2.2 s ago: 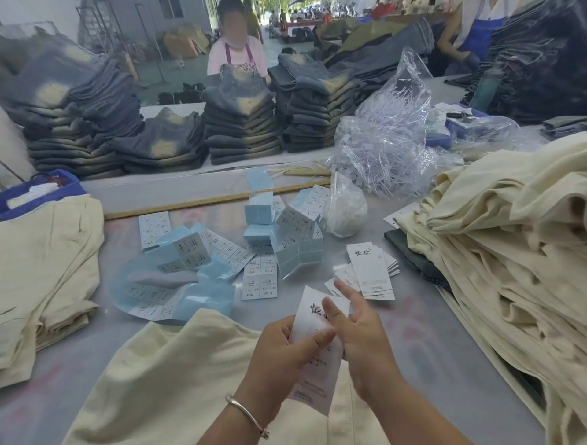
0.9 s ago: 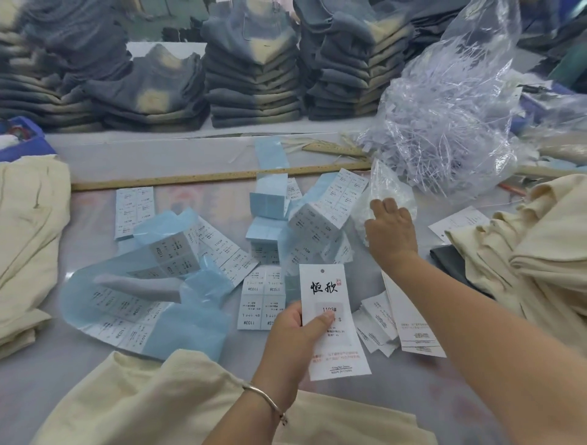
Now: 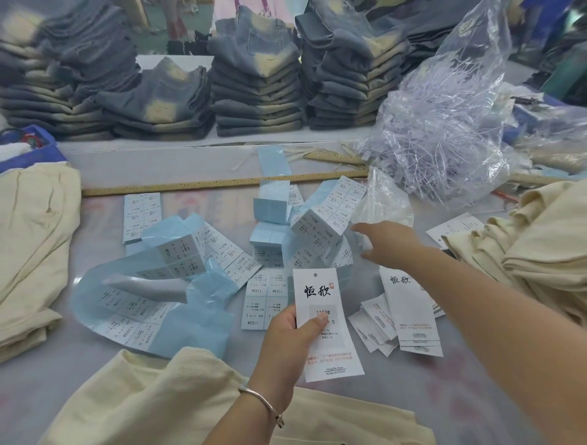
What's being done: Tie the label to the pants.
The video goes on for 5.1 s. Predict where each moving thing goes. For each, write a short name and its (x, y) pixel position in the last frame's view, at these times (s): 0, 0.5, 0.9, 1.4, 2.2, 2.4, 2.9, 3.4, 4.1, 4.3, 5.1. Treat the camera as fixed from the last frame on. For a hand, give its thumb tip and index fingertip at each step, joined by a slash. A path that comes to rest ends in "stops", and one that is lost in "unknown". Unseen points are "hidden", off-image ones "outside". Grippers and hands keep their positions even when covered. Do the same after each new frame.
white printed hang tag: (325, 325) (315, 326) (321, 342) (310, 443) outside outside outside outside outside outside outside
thin white tag string: hidden (356, 235) (358, 250) hidden hidden hidden outside outside outside outside outside
left hand: (325, 316)/(330, 308) (313, 318)/(318, 308) (330, 327)/(340, 311) (304, 438)/(324, 425) outside outside outside outside outside outside outside
right hand: (363, 247)/(353, 226) (360, 230)/(370, 240) (372, 255)/(350, 258) (363, 430)/(358, 404) outside outside outside outside outside outside outside

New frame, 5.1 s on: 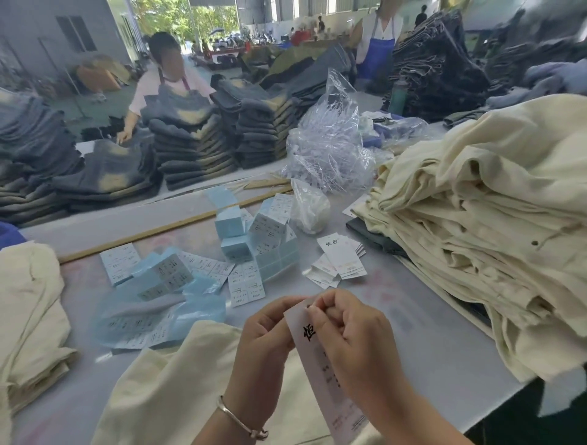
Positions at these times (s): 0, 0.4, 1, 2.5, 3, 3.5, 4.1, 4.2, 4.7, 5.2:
white printed hang tag: (322, 372) (376, 357) hidden (388, 342) (388, 342) (370, 354) (409, 347) (413, 367) (413, 358) (426, 356)
thin white tag string: (308, 306) (349, 293) (392, 328) (389, 407) (387, 409) (385, 380) (374, 394) (383, 407) (376, 404) (386, 380)
left hand: (315, 320)/(321, 306) (358, 301)/(354, 297) (388, 325)/(390, 331) (391, 416)/(394, 414) (393, 421)/(393, 413) (385, 407)/(394, 416) (363, 391)/(351, 376) (363, 393)/(359, 384) (366, 389)/(369, 391) (384, 379)/(388, 386)
right hand: (310, 305)/(314, 317) (350, 292)/(358, 302) (395, 337)/(382, 329) (391, 409)/(385, 412) (395, 408)/(391, 411) (366, 356)/(349, 323) (399, 379)/(405, 383) (400, 405)/(404, 396) (369, 382)/(371, 382) (388, 381)/(382, 375)

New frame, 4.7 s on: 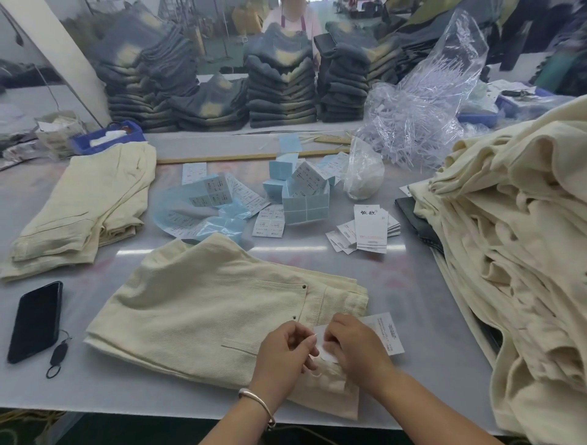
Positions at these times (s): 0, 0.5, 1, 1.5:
thin white tag string: (317, 356) (330, 339) stops
left hand: (312, 338)/(313, 342) (329, 338)/(329, 344) (329, 342)/(329, 349) (326, 343)/(328, 350)

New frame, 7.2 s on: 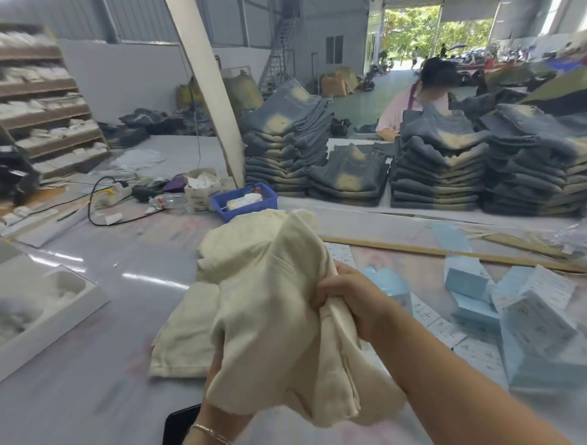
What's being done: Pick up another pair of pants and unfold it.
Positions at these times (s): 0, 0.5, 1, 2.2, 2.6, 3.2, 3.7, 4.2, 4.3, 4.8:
cream pants: (289, 326) outside outside outside outside outside outside outside outside outside

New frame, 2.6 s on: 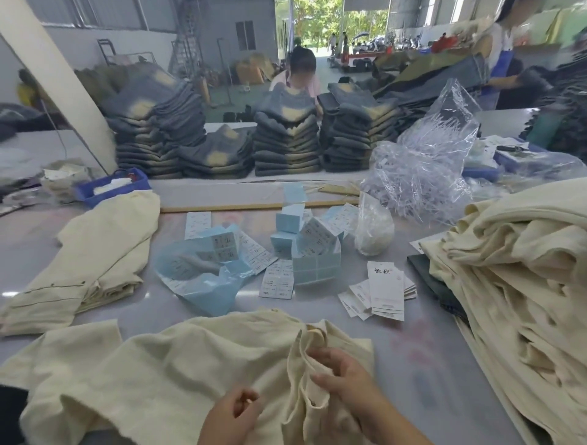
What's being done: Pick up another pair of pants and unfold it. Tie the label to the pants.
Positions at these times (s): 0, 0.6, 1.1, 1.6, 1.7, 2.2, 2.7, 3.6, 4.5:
cream pants: (202, 381) (243, 393) (236, 397) (240, 396) (241, 398) (241, 396) (239, 398) (237, 394) (230, 391)
left hand: (265, 407)/(255, 409) (259, 365)/(261, 373) (357, 417)/(354, 422) (349, 426)/(360, 409) (359, 430)/(363, 404) (371, 411)/(353, 399) (363, 428)/(372, 383) (364, 388)/(368, 342) (360, 378)/(363, 335)
right hand: (312, 384)/(307, 358) (434, 395)/(434, 370) (395, 396)/(378, 387) (387, 350)/(370, 370) (385, 351)/(369, 370) (378, 401)/(384, 429) outside/(377, 427) (388, 406)/(360, 391) (382, 384)/(359, 379)

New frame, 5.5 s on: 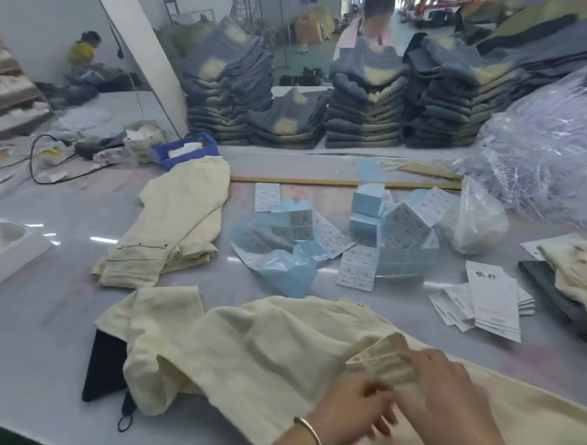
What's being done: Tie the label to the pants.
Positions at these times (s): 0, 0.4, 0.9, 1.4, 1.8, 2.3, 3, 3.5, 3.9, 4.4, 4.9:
blue sticker backing strip: (278, 246) (278, 246) (273, 244) (282, 245) (284, 245) (283, 243) (286, 228) (292, 231) stops
small white size sticker: hidden hidden hidden hidden (259, 242) (255, 242) (239, 238) (398, 298) (494, 351) (484, 340) (501, 348)
white printed hang tag: (493, 298) (493, 298) (493, 298) (493, 298) (493, 298) (493, 298) (493, 298) (493, 298) (493, 298) (485, 296) (517, 282)
left hand: (385, 388)/(396, 391) (257, 271)/(236, 270) (260, 263)/(251, 241) (263, 264)/(265, 245) (265, 252)/(263, 246) (261, 246)/(261, 247) (226, 244)/(222, 238) (380, 311)/(382, 304) (489, 364)/(469, 351) (480, 354)/(457, 319) (509, 347)/(514, 340)
right hand: (385, 379)/(389, 333) (295, 283)/(304, 255) (274, 245)/(289, 242) (272, 248)/(272, 244) (269, 244)/(274, 246) (268, 241)/(276, 249) (287, 210)/(296, 213) (415, 295)/(421, 298) (536, 341)/(547, 349) (490, 322)/(487, 292) (534, 298)/(531, 284)

